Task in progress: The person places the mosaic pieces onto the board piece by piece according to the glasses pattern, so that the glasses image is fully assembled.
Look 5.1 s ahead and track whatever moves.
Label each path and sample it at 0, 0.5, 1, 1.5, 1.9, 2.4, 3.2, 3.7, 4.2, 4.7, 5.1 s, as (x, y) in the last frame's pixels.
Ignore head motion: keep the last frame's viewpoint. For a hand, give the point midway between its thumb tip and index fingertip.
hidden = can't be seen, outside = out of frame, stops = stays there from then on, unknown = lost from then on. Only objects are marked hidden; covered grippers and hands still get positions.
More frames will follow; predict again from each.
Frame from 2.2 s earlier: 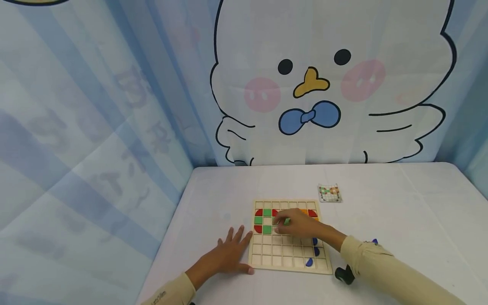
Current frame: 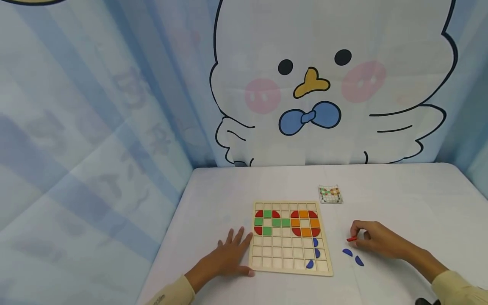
red quarter-circle mosaic piece: (352, 239) (315, 228) (283, 228) (276, 229) stops
blue semicircle mosaic piece: (376, 244) (376, 244) (376, 244) (376, 244) (376, 244) (376, 244) (376, 244) (376, 244) (377, 243) (367, 238) (325, 230)
right hand: (350, 241) (311, 230) (281, 230) (275, 230) (276, 230) (275, 229) (351, 233) (372, 242) (374, 244) (362, 239) (323, 232)

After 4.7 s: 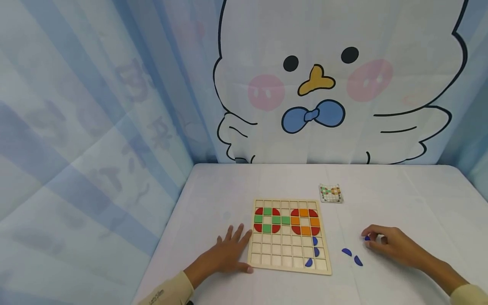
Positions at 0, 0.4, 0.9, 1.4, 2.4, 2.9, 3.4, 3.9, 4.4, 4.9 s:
blue semicircle mosaic piece: (368, 239) (325, 230) (283, 235) (264, 234) (260, 237) stops
right hand: (362, 240) (322, 231) (283, 235) (265, 236) (259, 236) (284, 226) (330, 239) (342, 248) (344, 245) (345, 245)

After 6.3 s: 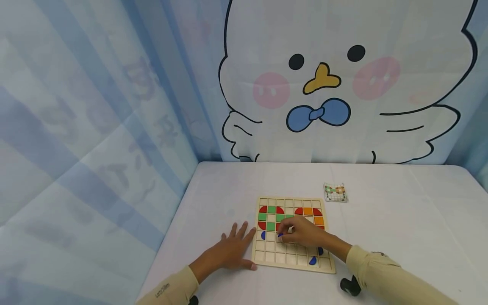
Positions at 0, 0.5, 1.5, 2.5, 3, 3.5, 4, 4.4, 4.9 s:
blue semicircle mosaic piece: (280, 236) (265, 239) (263, 245) stops
blue semicircle mosaic piece: (362, 260) (362, 260) (362, 260) (362, 260) (362, 260) (363, 258) (358, 255) (337, 248) (294, 245)
right hand: (279, 237) (265, 240) (261, 244) (331, 237) (359, 252) (359, 258) (354, 256) (334, 248) (292, 246)

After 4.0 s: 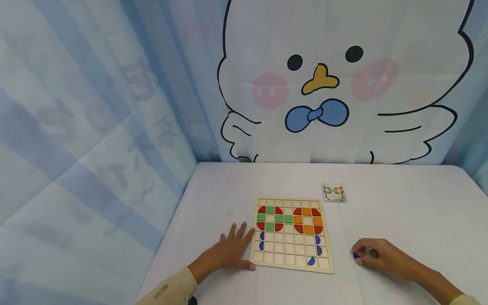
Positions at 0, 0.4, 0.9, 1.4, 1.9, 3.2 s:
blue semicircle mosaic piece: (356, 255) (336, 248) (292, 245) (274, 252) (267, 255) (267, 256)
right hand: (352, 256) (332, 248) (291, 246) (274, 253) (266, 255) (269, 251)

